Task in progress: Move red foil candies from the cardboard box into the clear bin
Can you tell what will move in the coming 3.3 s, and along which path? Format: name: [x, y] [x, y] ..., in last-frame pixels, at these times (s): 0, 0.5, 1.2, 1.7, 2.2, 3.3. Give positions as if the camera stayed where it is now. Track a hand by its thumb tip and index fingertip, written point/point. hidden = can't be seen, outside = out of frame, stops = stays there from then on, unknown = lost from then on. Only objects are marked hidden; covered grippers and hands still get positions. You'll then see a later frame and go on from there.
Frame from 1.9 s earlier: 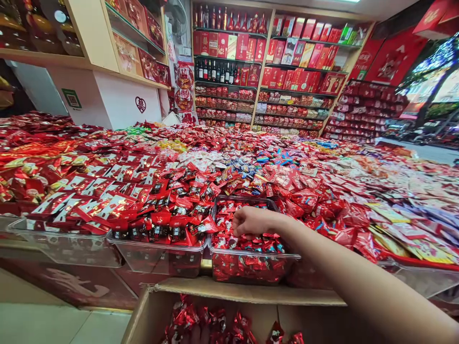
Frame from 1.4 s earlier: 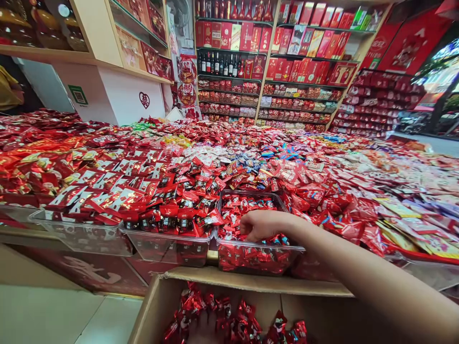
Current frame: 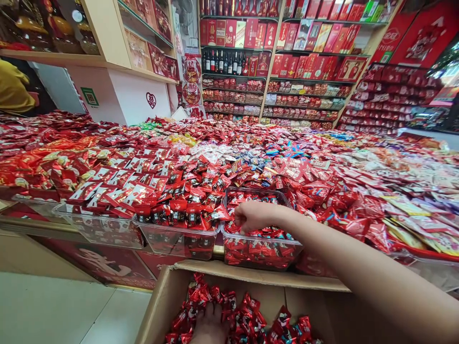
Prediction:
red foil candy: hidden hidden hidden hidden [255, 325] [270, 319]
left hand: [223, 336]/[228, 326] [223, 333]/[229, 324] [225, 332]/[229, 324] [224, 333]/[230, 311] [252, 325]/[254, 320] [261, 333]/[273, 343]
right hand: [246, 233]/[239, 227] [251, 234]/[245, 229] [254, 235]/[245, 231] [245, 223]/[243, 226] [269, 342]/[262, 317] [278, 317]/[279, 312]

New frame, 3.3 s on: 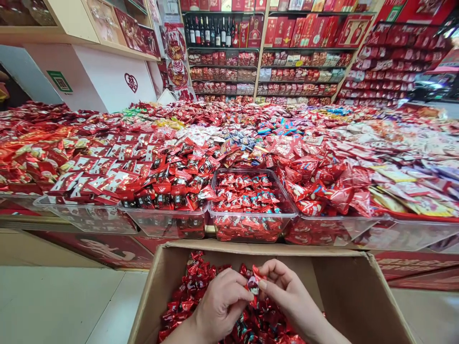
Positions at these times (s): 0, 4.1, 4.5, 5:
red foil candy: hidden hidden [232, 270] [243, 267]
left hand: [245, 296]/[256, 303] [231, 282]/[236, 283] [233, 270]/[227, 253] [235, 269]/[231, 249]
right hand: [260, 282]/[262, 278] [226, 202]/[228, 205] [241, 281]/[245, 283] [265, 281]/[258, 259]

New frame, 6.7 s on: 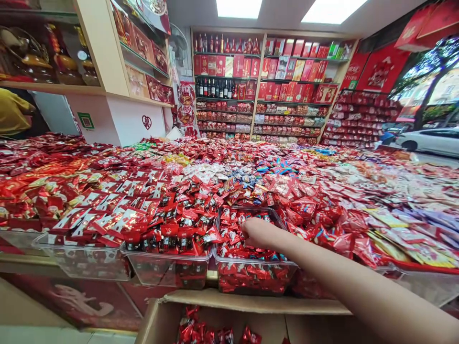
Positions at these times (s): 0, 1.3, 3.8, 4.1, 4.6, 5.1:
right hand: [250, 243]/[247, 239] outside [274, 244]/[273, 240] [274, 228]/[272, 228] unknown

